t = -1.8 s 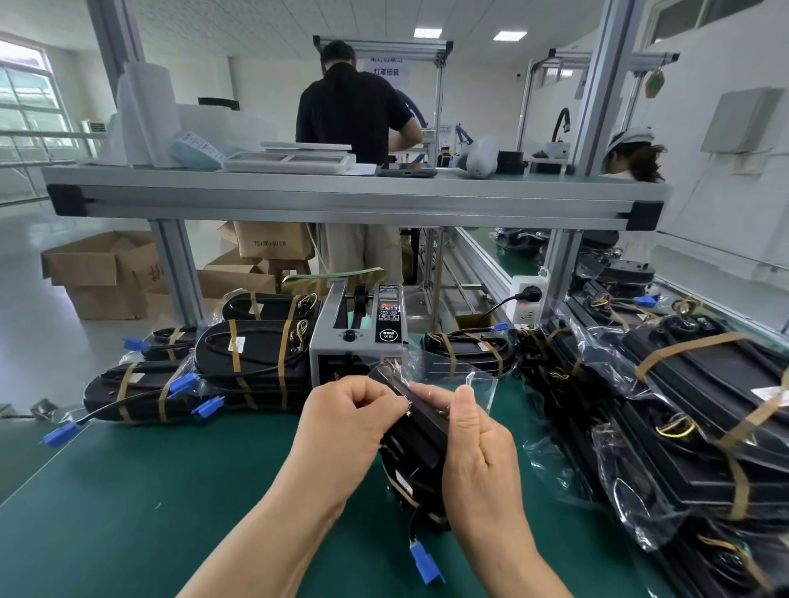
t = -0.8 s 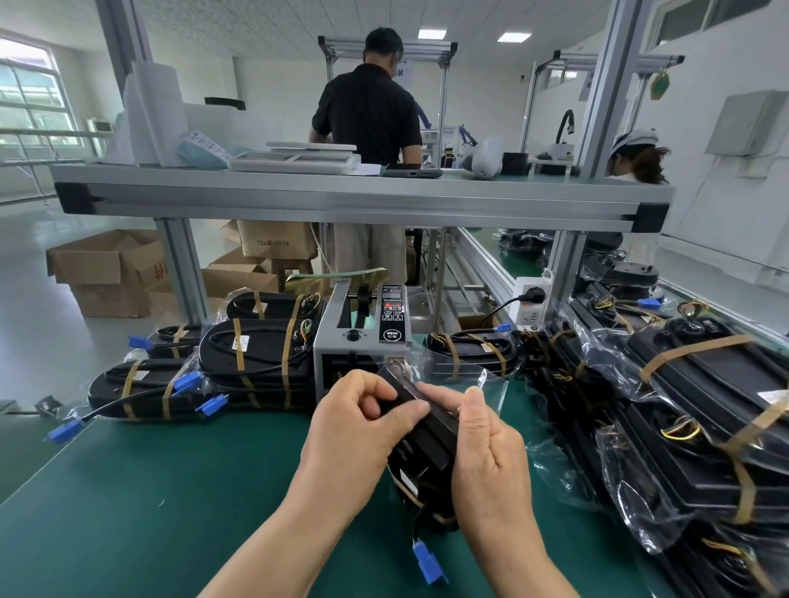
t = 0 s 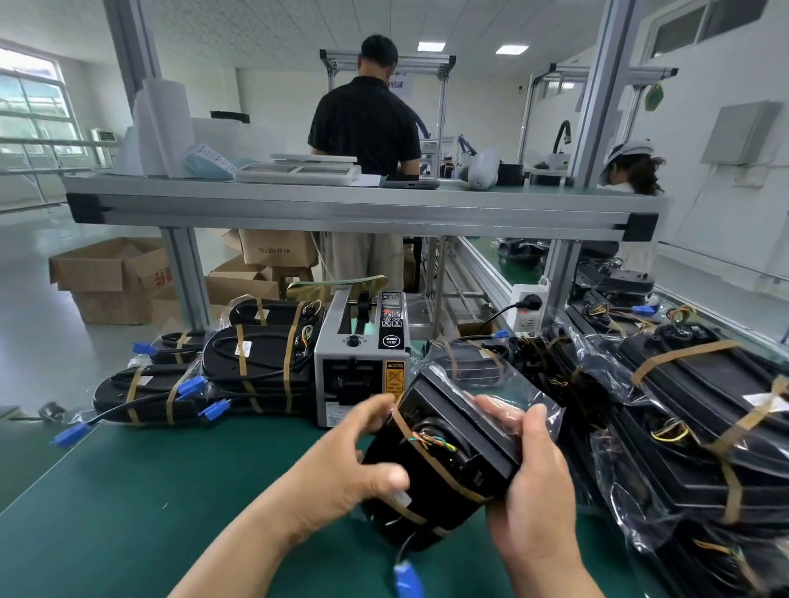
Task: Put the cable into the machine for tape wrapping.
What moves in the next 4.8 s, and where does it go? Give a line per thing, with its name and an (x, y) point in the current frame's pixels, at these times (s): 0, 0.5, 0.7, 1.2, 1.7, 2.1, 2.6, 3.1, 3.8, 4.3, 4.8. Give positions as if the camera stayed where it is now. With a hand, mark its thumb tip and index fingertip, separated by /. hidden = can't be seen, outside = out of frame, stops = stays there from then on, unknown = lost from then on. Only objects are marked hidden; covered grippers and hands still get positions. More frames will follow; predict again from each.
black taped lamp unit with cable: (438, 459) (370, 487) (375, 498) (424, 484) (419, 490) (423, 470) (414, 483) (414, 484) (414, 486) (411, 473) (406, 471)
left hand: (418, 482)/(406, 402) (368, 499)/(394, 429) (378, 514)/(398, 442) (335, 398)/(342, 394) (355, 378)/(359, 384) (345, 370)/(340, 375) (429, 458)/(426, 474) (432, 459)/(429, 475) (436, 447)/(412, 455) (433, 491)/(416, 455) (429, 498)/(411, 451)
right hand: (533, 402)/(475, 398) (427, 476)/(426, 419) (434, 466)/(418, 450) (508, 443)/(471, 438) (501, 465)/(465, 457) (508, 452)/(468, 438) (469, 452)/(433, 439) (465, 452)/(430, 441) (460, 447)/(426, 440) (463, 441)/(433, 439) (380, 426)/(395, 412)

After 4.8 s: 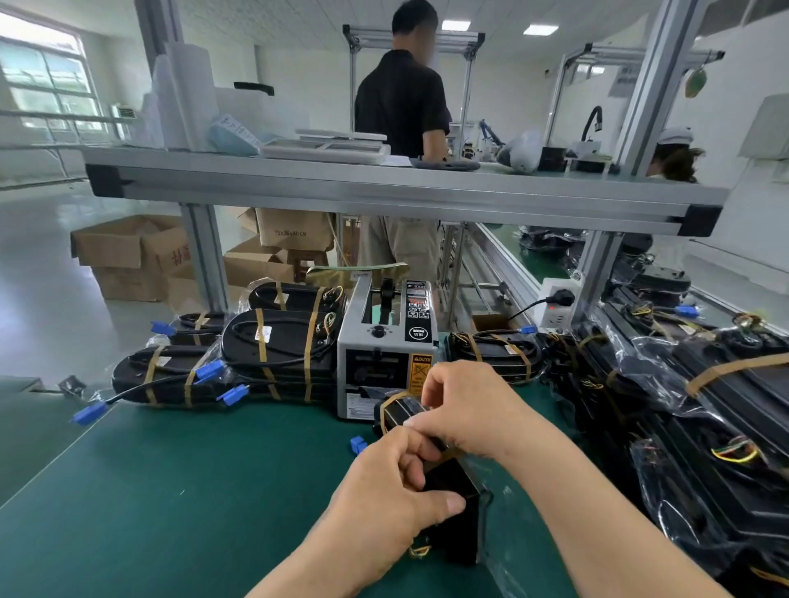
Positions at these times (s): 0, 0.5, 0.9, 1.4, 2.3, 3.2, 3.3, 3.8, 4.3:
black taped lamp unit with cable: (438, 475) (437, 473) (442, 471) (443, 468) (432, 458) (435, 471) stops
left hand: (465, 509)/(443, 454) (468, 504)/(451, 452) (473, 499)/(456, 458) (458, 483)/(457, 473) (377, 370)/(371, 373) (417, 393)/(415, 402) (418, 393)/(416, 401) (417, 396)/(414, 404) (414, 386)/(400, 396)
right hand: (408, 425)/(425, 411) (431, 395)/(435, 394) (419, 374)/(426, 385) (405, 397)/(428, 399) (435, 374)/(445, 389) (425, 380)/(433, 399) stops

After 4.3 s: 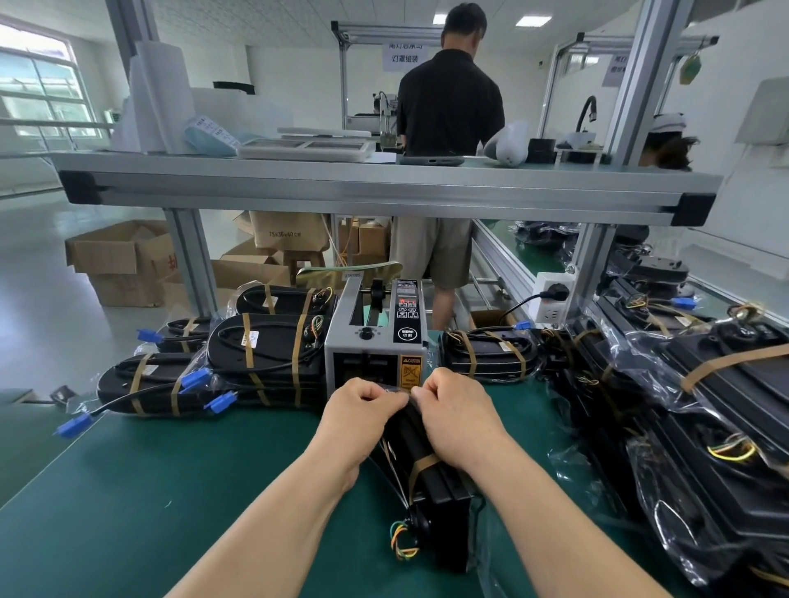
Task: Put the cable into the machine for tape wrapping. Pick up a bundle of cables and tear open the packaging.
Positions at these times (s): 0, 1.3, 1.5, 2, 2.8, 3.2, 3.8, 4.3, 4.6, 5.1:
black taped lamp unit with cable: (425, 478) (420, 489) (327, 481) (62, 377) (136, 304) (162, 316) (154, 322) (158, 330) stops
black taped lamp unit with cable: (745, 386) (745, 386) (745, 386) (745, 386) (745, 386) (745, 386) (745, 386) (745, 386) (745, 386) (701, 382)
left hand: (404, 389)/(390, 399) (331, 451)/(315, 445) (272, 453)/(305, 465) (24, 366)/(59, 390) (130, 300)/(138, 321) (169, 317)/(173, 335) (134, 320)/(150, 341) (402, 359)/(423, 365) (643, 360)/(653, 372) (763, 291)/(656, 317)
right hand: (413, 382)/(422, 402) (376, 418)/(383, 391) (289, 388)/(284, 360) (123, 350)/(220, 310) (135, 320)/(136, 325) (159, 340)/(147, 337) (154, 355)/(141, 351) (432, 368)/(414, 347) (767, 359)/(761, 329) (733, 436)/(781, 384)

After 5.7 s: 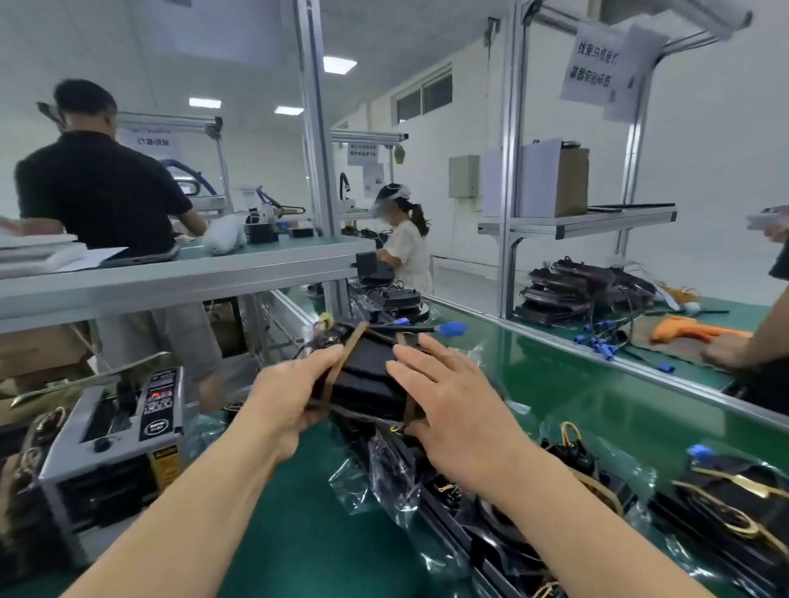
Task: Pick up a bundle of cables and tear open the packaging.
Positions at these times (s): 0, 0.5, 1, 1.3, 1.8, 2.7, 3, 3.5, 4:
black taped lamp unit with cable: (376, 376) (105, 535) outside outside (152, 581) (212, 530) (208, 531) (199, 545) (201, 545)
left hand: (344, 349)/(339, 362) (55, 585)/(85, 587) outside (54, 550)/(55, 475) (46, 454)/(51, 449) (114, 486)/(107, 492) (95, 486)/(82, 496) (144, 487)/(138, 503) (146, 484)/(145, 503)
right hand: (406, 422)/(382, 356) (79, 527)/(212, 421) outside/(87, 549) outside/(71, 558) (118, 597)/(106, 522) (151, 537)/(177, 459) (150, 545)/(175, 462) (155, 577)/(169, 487) (150, 574)/(170, 485)

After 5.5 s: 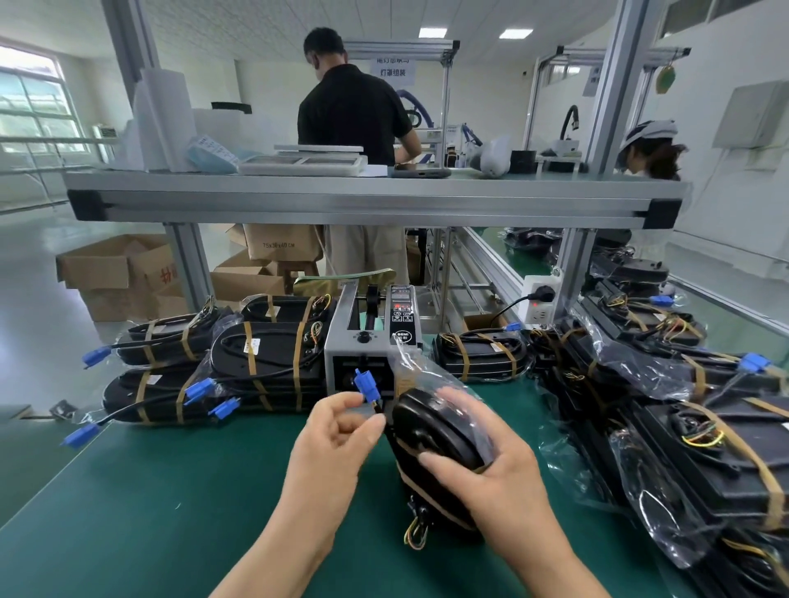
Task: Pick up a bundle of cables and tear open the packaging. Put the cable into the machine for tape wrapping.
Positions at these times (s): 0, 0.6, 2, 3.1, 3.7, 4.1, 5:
black taped lamp unit with cable: (441, 459) (398, 483) (426, 453) (432, 462) stops
left hand: (384, 420)/(367, 393) (395, 496)/(402, 429) (359, 371)/(352, 375) (446, 436)/(449, 452) (446, 436)/(446, 453) (444, 435)/(424, 427) (431, 426)/(417, 417)
right hand: (421, 471)/(430, 397) (449, 474)/(444, 428) (496, 439)/(467, 433) (488, 448)/(459, 444) (490, 448)/(460, 444) (489, 447)/(460, 444) (486, 440)/(460, 437)

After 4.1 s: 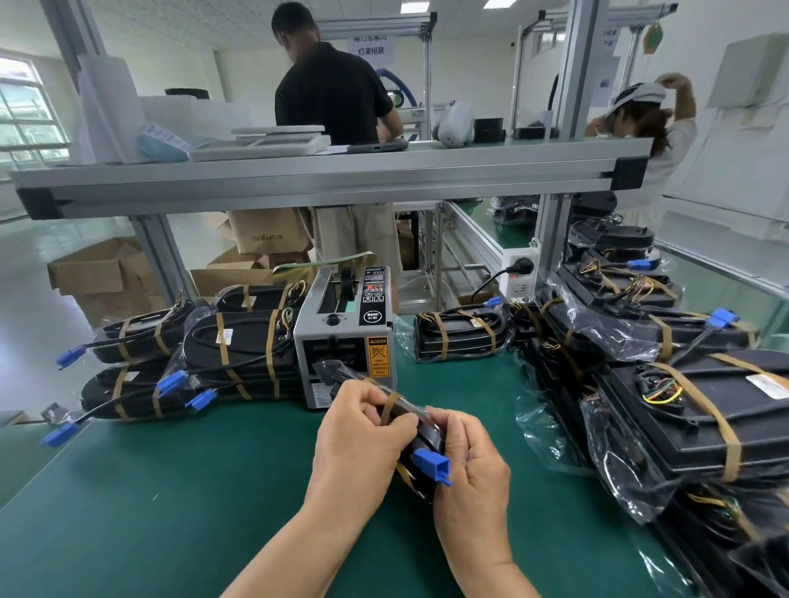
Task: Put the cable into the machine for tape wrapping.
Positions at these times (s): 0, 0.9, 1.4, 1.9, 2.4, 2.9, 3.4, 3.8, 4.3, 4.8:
black taped lamp unit with cable: (397, 436) (401, 434) (405, 433) (409, 442) (422, 445) (420, 445) (421, 443) (417, 446) stops
left hand: (409, 410)/(388, 404) (398, 403)/(382, 394) (385, 423)/(381, 402) (325, 364)/(328, 370) (347, 353)/(343, 355) (337, 359)/(341, 363) (340, 356)/(334, 358) (346, 367)/(352, 389) (364, 368)/(375, 380) (363, 362)/(371, 377)
right hand: (454, 420)/(424, 418) (452, 413)/(424, 411) (361, 391)/(381, 373) (374, 402)/(376, 390) (389, 402)/(394, 388) (386, 403)/(391, 381) (388, 399)/(393, 378) (384, 404)/(389, 380) (381, 407)/(388, 374) (379, 406)/(384, 380)

